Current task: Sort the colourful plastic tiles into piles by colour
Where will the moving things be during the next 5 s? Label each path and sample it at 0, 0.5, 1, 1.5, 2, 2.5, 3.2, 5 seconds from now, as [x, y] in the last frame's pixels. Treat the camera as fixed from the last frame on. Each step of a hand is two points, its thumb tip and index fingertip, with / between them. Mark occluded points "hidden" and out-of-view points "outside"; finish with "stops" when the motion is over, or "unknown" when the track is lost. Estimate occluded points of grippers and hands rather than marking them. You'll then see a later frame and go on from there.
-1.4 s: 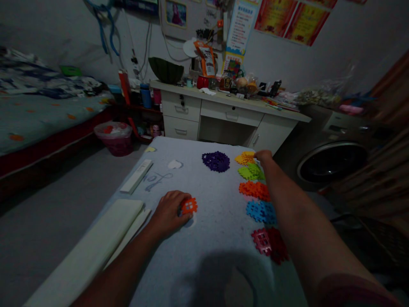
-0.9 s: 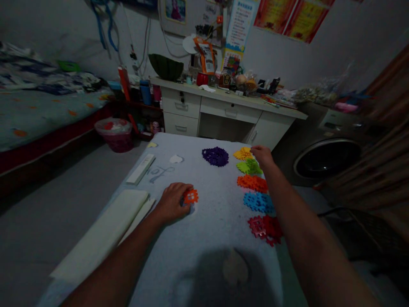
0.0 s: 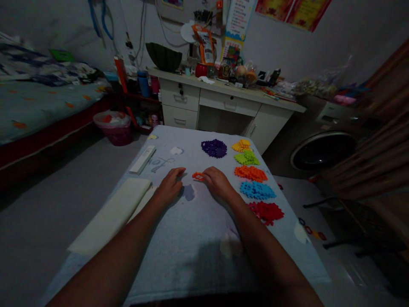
orange plastic tile: [198, 176] [253, 165] hidden hidden hidden hidden hidden hidden
pile of red tiles: [266, 212] [266, 212] [266, 212] [266, 212] [266, 212] [266, 212] [266, 212] [211, 177]
left hand: [179, 184]/[185, 171] [181, 184]/[186, 172] [182, 185]/[187, 172] [182, 184]/[187, 174] [184, 185]/[188, 178] [186, 187]/[190, 183] [190, 189]/[193, 186] [211, 175]/[202, 163]
right hand: [203, 176]/[201, 178] [260, 165]/[257, 166] [259, 167]/[256, 168] [199, 195]/[199, 187] [200, 194]/[200, 187] [200, 194]/[200, 187] [242, 185]/[241, 175] [255, 175]/[253, 171]

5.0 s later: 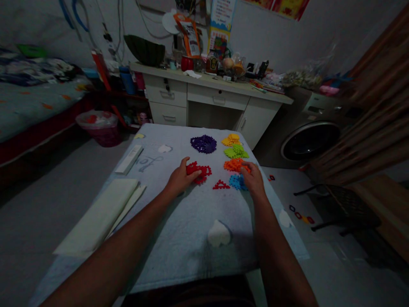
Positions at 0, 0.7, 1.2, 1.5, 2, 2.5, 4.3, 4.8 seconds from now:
pile of red tiles: [199, 173] [199, 175] [194, 170] [191, 167] [191, 167] [186, 178] hidden hidden
pile of blue tiles: [238, 182] [225, 178] [194, 166] [195, 171] [194, 172] [185, 162] hidden hidden
pile of orange tiles: [235, 165] [235, 165] [235, 165] [239, 165] [223, 167] [205, 165] [199, 176] [199, 176]
pile of green tiles: [236, 152] [236, 152] [236, 152] [236, 152] [236, 152] [236, 152] [227, 155] [195, 166]
left hand: [199, 171]/[190, 159] [201, 184]/[195, 167] unknown
right hand: [241, 168]/[240, 164] [219, 187]/[228, 172] [193, 175]/[193, 161] [229, 160]/[231, 155] [226, 164]/[233, 159] [202, 169]/[207, 154] [226, 155]/[232, 149] [199, 165]/[197, 157]

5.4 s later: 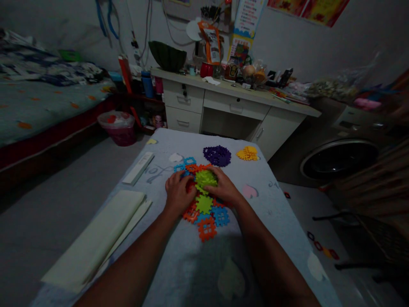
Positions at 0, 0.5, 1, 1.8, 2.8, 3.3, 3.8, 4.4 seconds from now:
pile of green tiles: [205, 183] [201, 191] [199, 193] [200, 202] [200, 202] [200, 202] [200, 202] hidden
pile of purple tiles: [217, 155] [217, 155] [214, 156] [198, 180] [206, 179] [203, 178] [207, 177] hidden
pile of yellow tiles: [248, 153] [248, 153] [248, 153] [248, 153] [246, 153] [238, 157] [230, 161] [215, 176]
left hand: [194, 186]/[193, 179] [200, 190]/[199, 178] [186, 187]/[191, 180] [183, 176]/[180, 166] [195, 182]/[187, 168] [189, 181]/[186, 168] [191, 181]/[189, 172] [197, 184]/[191, 173]
right hand: [205, 188]/[205, 168] [222, 157]/[221, 154] [212, 153]/[217, 150] [201, 176]/[203, 156] [248, 157]/[247, 155] unknown

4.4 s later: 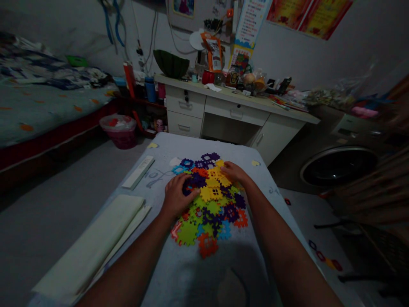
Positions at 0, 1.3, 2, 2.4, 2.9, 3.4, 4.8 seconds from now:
pile of yellow tiles: [215, 181] [212, 193] hidden hidden hidden hidden hidden
heap of mixed-colour tiles: [208, 203] [202, 203] [202, 202] [205, 201] [202, 192] [201, 200] [203, 206]
left hand: [197, 189]/[192, 178] [203, 200]/[205, 190] [194, 223]/[186, 188] [207, 218]/[205, 186] unknown
right hand: [221, 167]/[222, 165] [217, 210]/[219, 184] [221, 194]/[229, 182] [220, 197]/[227, 179] [210, 177]/[206, 166] [211, 165]/[216, 161] [225, 196]/[225, 184]

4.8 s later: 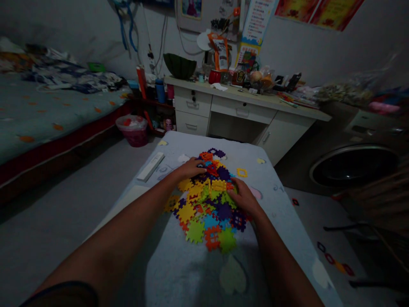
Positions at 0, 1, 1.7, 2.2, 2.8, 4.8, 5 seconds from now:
heap of mixed-colour tiles: [208, 200] [210, 204] [213, 197] [214, 199] [210, 185] [213, 202] [214, 202]
left hand: [206, 171]/[205, 167] [189, 245]/[192, 196] [192, 205]/[193, 185] [203, 233]/[204, 187] [209, 189]/[198, 164] unknown
right hand: [228, 191]/[229, 180] [209, 167]/[210, 156] [228, 195]/[225, 175] [224, 228]/[228, 188] [213, 183]/[219, 163] [223, 174]/[221, 176] [237, 170]/[235, 169]

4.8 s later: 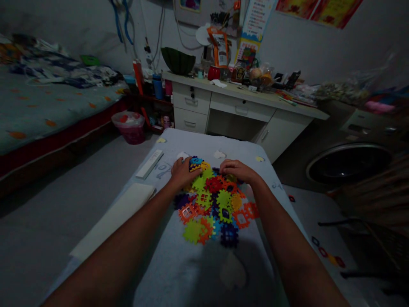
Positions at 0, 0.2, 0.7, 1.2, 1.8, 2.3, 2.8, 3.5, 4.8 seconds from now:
heap of mixed-colour tiles: [213, 200] [214, 199] [211, 203] [213, 209] [209, 205] [209, 201] [213, 194] [214, 196] [207, 197]
right hand: [223, 171]/[221, 174] [236, 167]/[234, 166] [223, 165]/[220, 165] [224, 184]/[220, 175] [234, 224]/[236, 186] [222, 205]/[220, 184] [222, 188]/[221, 177] [235, 179]/[239, 171] [202, 158]/[204, 155]

